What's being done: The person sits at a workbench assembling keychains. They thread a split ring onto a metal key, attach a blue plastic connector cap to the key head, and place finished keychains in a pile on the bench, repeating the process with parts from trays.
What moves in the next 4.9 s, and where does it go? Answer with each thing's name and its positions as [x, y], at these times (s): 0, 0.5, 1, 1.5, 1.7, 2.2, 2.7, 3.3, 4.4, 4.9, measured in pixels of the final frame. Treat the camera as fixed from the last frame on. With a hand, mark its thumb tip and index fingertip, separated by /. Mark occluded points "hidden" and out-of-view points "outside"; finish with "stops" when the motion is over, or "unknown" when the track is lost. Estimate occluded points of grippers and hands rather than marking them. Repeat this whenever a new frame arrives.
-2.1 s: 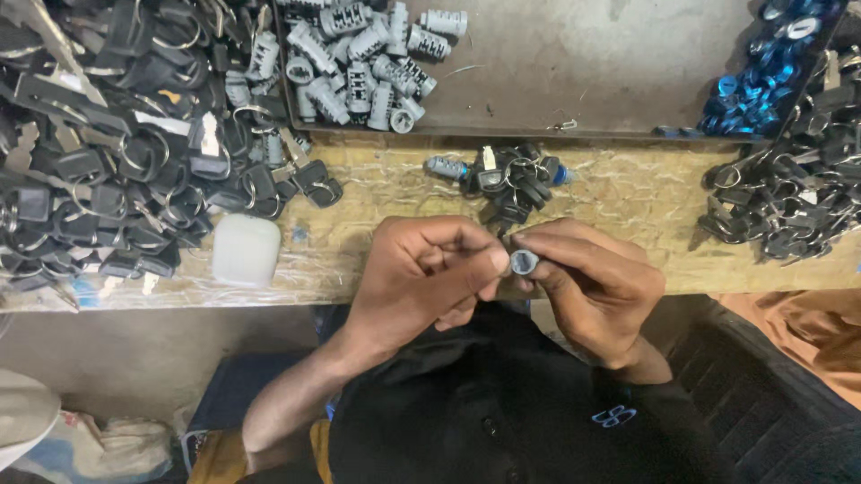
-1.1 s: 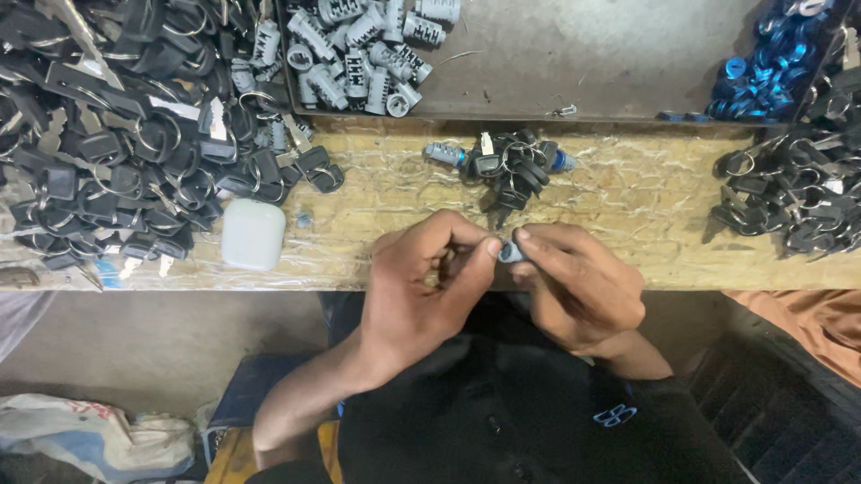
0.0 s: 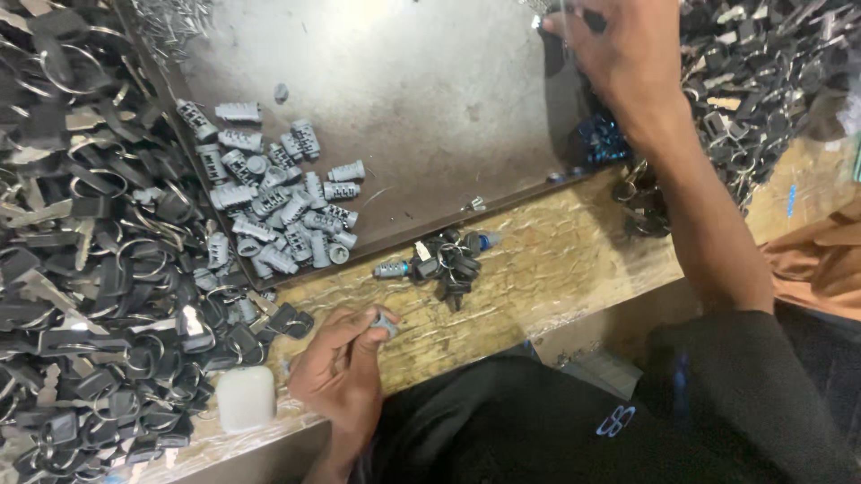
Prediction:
grey lock cylinder: [385, 325] [397, 326] [477, 331] [456, 336] [448, 337] [373, 320] [466, 318] [437, 321] [559, 285] hidden
blue cap: hidden [519, 85] [481, 320] [462, 328] [454, 332] [381, 314] [477, 315] [444, 317] [554, 263] hidden
bunch of black keys with lock cylinders: [447, 262] [447, 262] [447, 262] [447, 262] [447, 262] [443, 257] [519, 314] [475, 331] [473, 289] [468, 277]
left hand: [381, 324]/[373, 310] [395, 327]/[387, 313] [475, 336]/[469, 333] [486, 344]/[487, 332] [465, 325]/[465, 311] [384, 318]/[375, 301] [479, 324]/[478, 303] [447, 310]/[448, 297] [449, 273]/[459, 263] [426, 294]/[443, 239]
right hand: [547, 18]/[575, 12] [541, 93]/[538, 72] [487, 325]/[486, 314] [476, 355]/[485, 336] [465, 339]/[467, 328] [449, 275]/[450, 252] [546, 285]/[529, 291] [476, 294]/[475, 299] [581, 228]/[549, 255] [578, 152]/[560, 165]

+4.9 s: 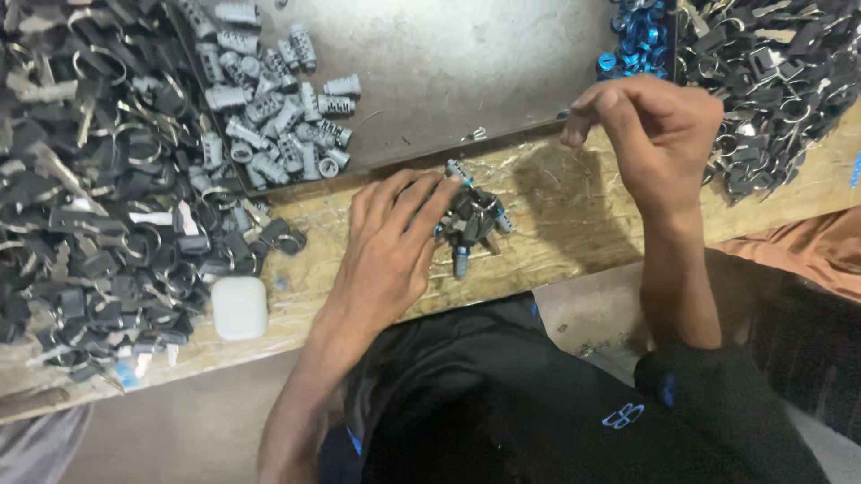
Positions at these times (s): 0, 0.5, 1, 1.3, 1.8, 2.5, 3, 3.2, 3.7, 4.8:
small metal lock piece: hidden hidden hidden [469, 232] [437, 243] [438, 239] [439, 236] [440, 235] [469, 246] hidden
left hand: [435, 245]/[452, 184] [430, 239]/[411, 199] [376, 221]/[371, 213] [457, 244]/[458, 224] [429, 243]/[446, 248] [426, 242]/[427, 238] [414, 225]/[416, 228] [429, 242]/[435, 239] [455, 245]/[460, 250] [428, 241]/[425, 241]
right hand: [605, 94]/[585, 111] outside outside [495, 233]/[491, 214] [483, 165]/[461, 152] outside [487, 5]/outside [484, 224]/[478, 231] [483, 241]/[475, 246] outside

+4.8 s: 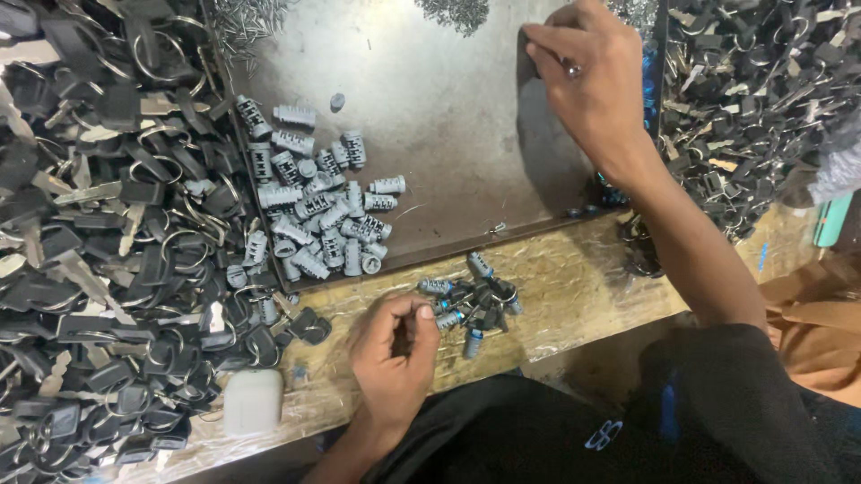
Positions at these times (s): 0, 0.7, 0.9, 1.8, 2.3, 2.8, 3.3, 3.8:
grey lock cylinder: hidden hidden hidden hidden hidden [355, 88] [492, 321] [468, 337]
small metal lock piece: hidden hidden hidden [471, 329] [464, 315] [444, 304] [476, 344] [457, 329]
left hand: [425, 309]/[423, 308] [420, 291]/[419, 291] [419, 290]/[424, 290] [459, 332]/[467, 323] [456, 318]/[459, 314] [444, 307]/[442, 306] [456, 337]/[475, 344] [455, 334]/[453, 341]
right hand: [540, 50]/[533, 32] [535, 15]/[543, 3] [541, 189]/[543, 189] [478, 333]/[488, 330] [485, 289]/[477, 280] [394, 85]/[399, 79] [493, 327]/[498, 307] [474, 339]/[472, 318]

